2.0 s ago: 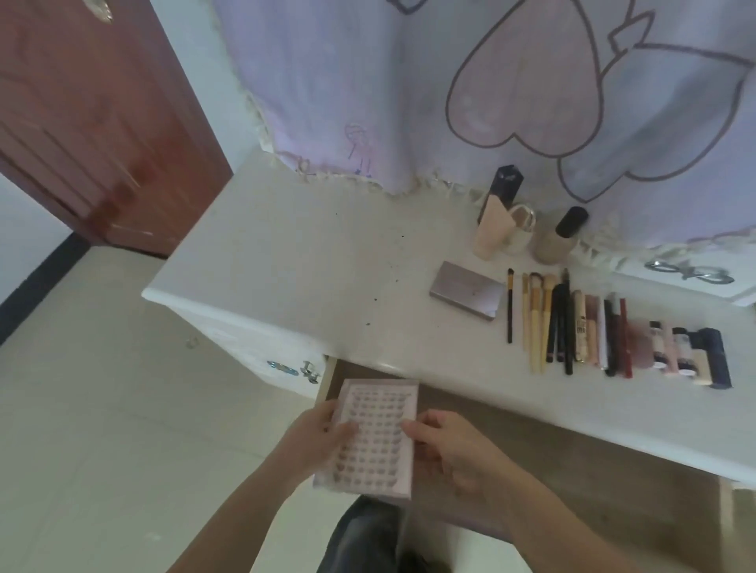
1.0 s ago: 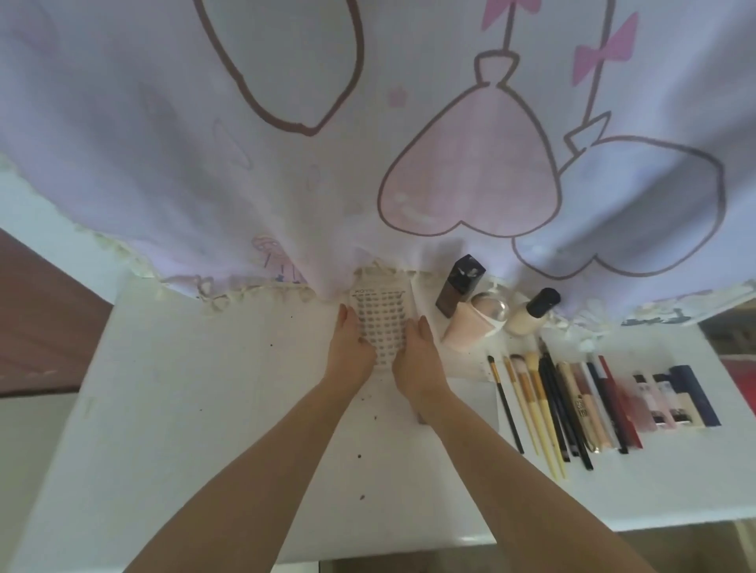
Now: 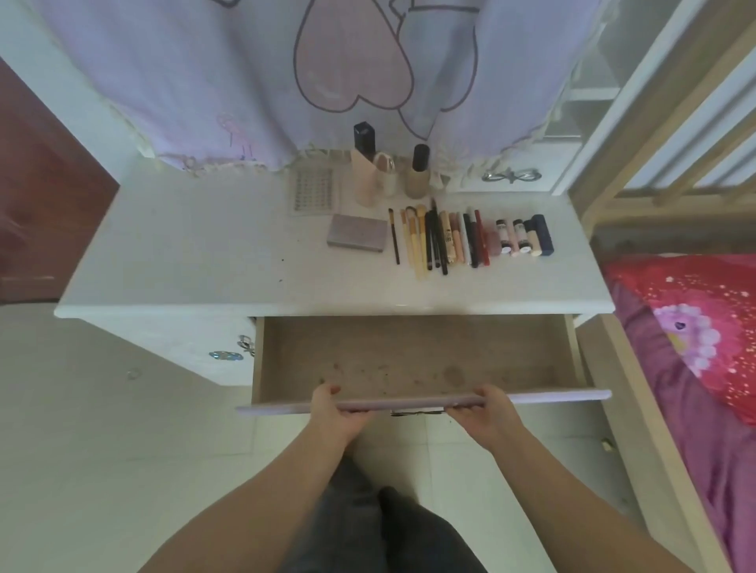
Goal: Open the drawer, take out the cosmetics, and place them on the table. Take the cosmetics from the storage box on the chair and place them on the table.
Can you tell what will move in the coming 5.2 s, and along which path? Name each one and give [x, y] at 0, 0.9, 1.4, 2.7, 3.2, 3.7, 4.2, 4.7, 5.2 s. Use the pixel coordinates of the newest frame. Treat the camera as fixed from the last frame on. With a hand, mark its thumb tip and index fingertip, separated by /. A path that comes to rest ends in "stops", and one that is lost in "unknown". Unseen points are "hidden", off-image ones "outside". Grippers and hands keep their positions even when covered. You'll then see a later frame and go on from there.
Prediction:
lilac-fronted wooden drawer: [419, 384] [417, 345] [414, 331] [432, 327] stops
left hand: [346, 385]/[352, 398] [337, 313]/[335, 335] [338, 308]/[352, 319] [428, 393]/[457, 360] outside outside unknown
right hand: [471, 393]/[460, 393] [468, 342]/[472, 336] [461, 327]/[455, 326] [456, 449]/[509, 446] outside outside unknown

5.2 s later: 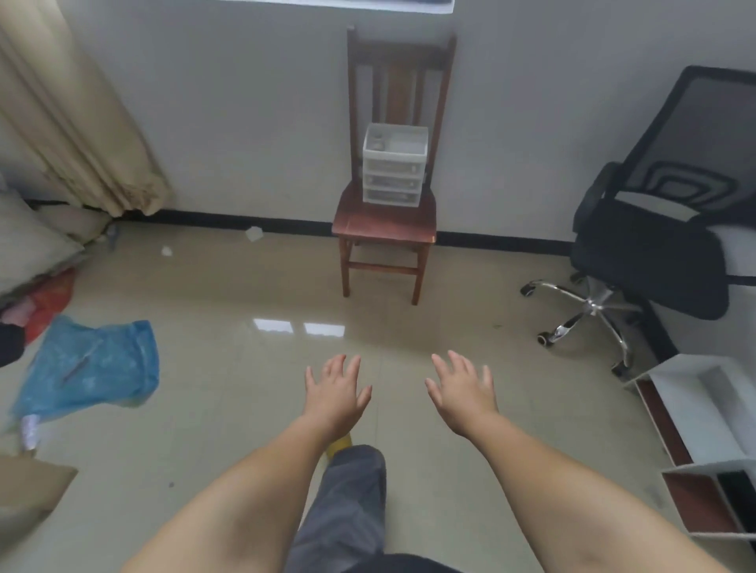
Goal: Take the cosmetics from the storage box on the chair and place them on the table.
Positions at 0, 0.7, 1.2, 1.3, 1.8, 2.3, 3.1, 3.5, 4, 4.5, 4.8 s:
round white compact: hidden [377, 138] [377, 138] [377, 138] [376, 142] [390, 130] [343, 173] [311, 333] outside hidden hidden
pink square blush compact: hidden [377, 148] [377, 148] [377, 148] [379, 154] [379, 147] [336, 185] [327, 366] outside hidden hidden
small translucent square case: hidden [377, 144] [377, 144] [377, 144] [378, 151] [379, 146] [332, 189] [325, 375] outside hidden hidden
left hand: [368, 380]/[355, 350] [362, 198]/[357, 185] [370, 145]/[369, 139] [371, 141]/[373, 137] [369, 159]/[374, 152] [380, 146]/[380, 141] [339, 191]/[326, 189] [334, 371]/[309, 381] outside unknown
right hand: [429, 375]/[436, 352] [404, 196]/[411, 189] [396, 138]/[397, 136] [391, 135]/[392, 137] [375, 141]/[372, 135] [387, 132]/[389, 126] [343, 177]/[345, 173] [318, 334]/[297, 337] outside unknown

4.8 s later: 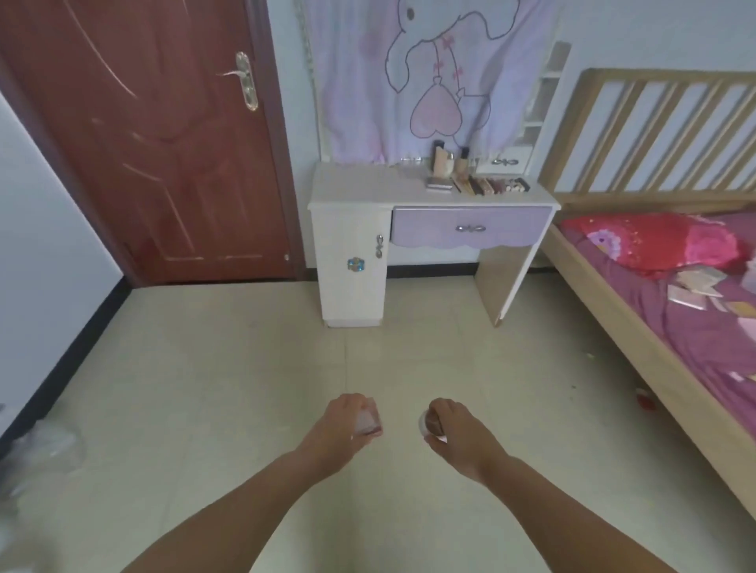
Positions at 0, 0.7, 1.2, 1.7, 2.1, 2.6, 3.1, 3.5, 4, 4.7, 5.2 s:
round white compact: [432, 423] [415, 219] [407, 176] [408, 177] [408, 177] [408, 177] [408, 177] [408, 177] hidden hidden hidden
pink square blush compact: [371, 424] [383, 221] [386, 175] [394, 174] [395, 175] [392, 175] [392, 175] [392, 175] hidden hidden hidden
small translucent square case: [365, 421] [378, 225] [383, 179] [392, 179] [392, 179] [394, 174] [391, 165] [391, 165] hidden hidden hidden
left hand: [378, 431]/[366, 405] [385, 230]/[378, 223] [386, 184]/[382, 179] [398, 183]/[393, 181] [394, 183]/[393, 177] [396, 177]/[394, 172] [418, 164]/[420, 165] [461, 202]/[467, 205] [439, 350]/[453, 362] outside unknown
right hand: [428, 429]/[433, 421] [412, 227]/[414, 222] [405, 183]/[408, 178] [405, 184]/[409, 181] [414, 199]/[415, 196] [414, 192]/[414, 195] [428, 176]/[429, 182] [469, 216]/[480, 225] [416, 384]/[423, 407] outside unknown

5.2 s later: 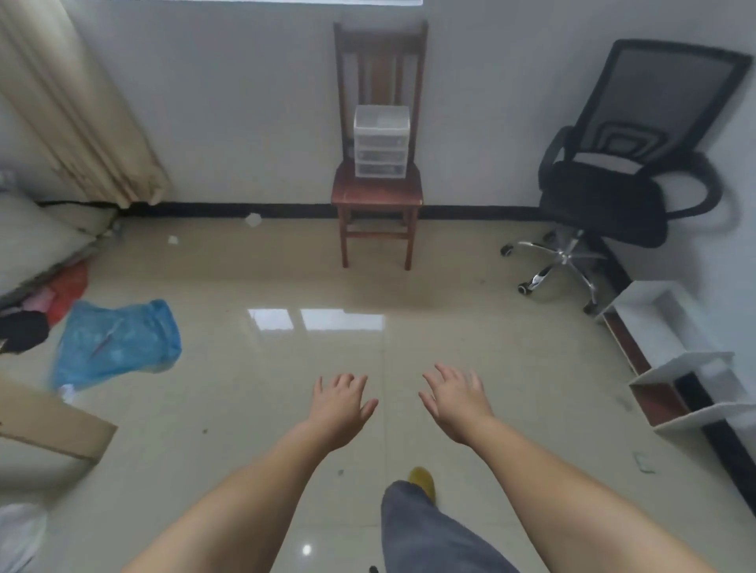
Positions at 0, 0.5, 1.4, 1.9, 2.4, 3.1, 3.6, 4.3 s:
clear plastic organizer drawer: [382, 142] [382, 142] [382, 142] [381, 143] [384, 155] [381, 159] [381, 139] [381, 140]
left hand: [375, 396]/[363, 373] [367, 237]/[358, 231] [367, 130]/[365, 123] [357, 141]/[364, 127] [358, 140]/[364, 125] [366, 156]/[376, 141] [369, 140]/[371, 150] [370, 148]/[370, 140]
right hand: [421, 389]/[424, 371] [396, 240]/[397, 237] [388, 140]/[391, 145] [381, 147]/[381, 144] [382, 161]/[384, 161] [394, 158]/[389, 152] [384, 141]/[383, 148] [386, 145]/[390, 144]

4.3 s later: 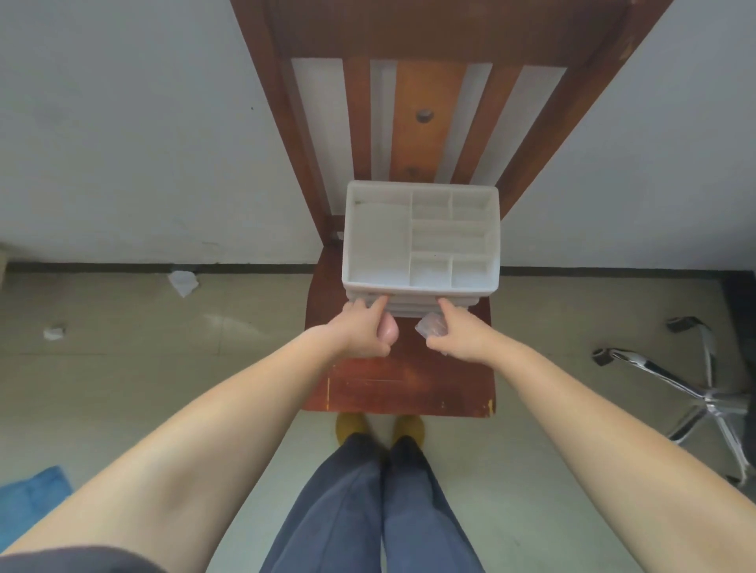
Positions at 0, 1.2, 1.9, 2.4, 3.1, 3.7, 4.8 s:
pink makeup sponge: [387, 331] outside hidden hidden hidden hidden hidden
small clear eyeshadow case: [431, 325] outside hidden hidden hidden hidden hidden
left hand: [387, 349]/[385, 290] outside unknown
right hand: [428, 341]/[436, 300] outside unknown

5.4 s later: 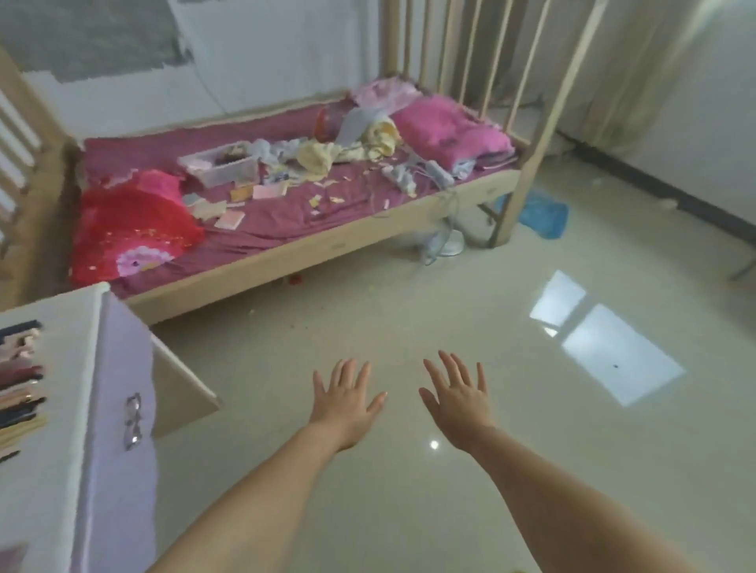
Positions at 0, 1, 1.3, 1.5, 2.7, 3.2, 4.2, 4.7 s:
left hand: [382, 389]/[365, 358] outside outside outside outside outside outside outside
right hand: [423, 385]/[428, 355] outside outside outside outside outside outside outside

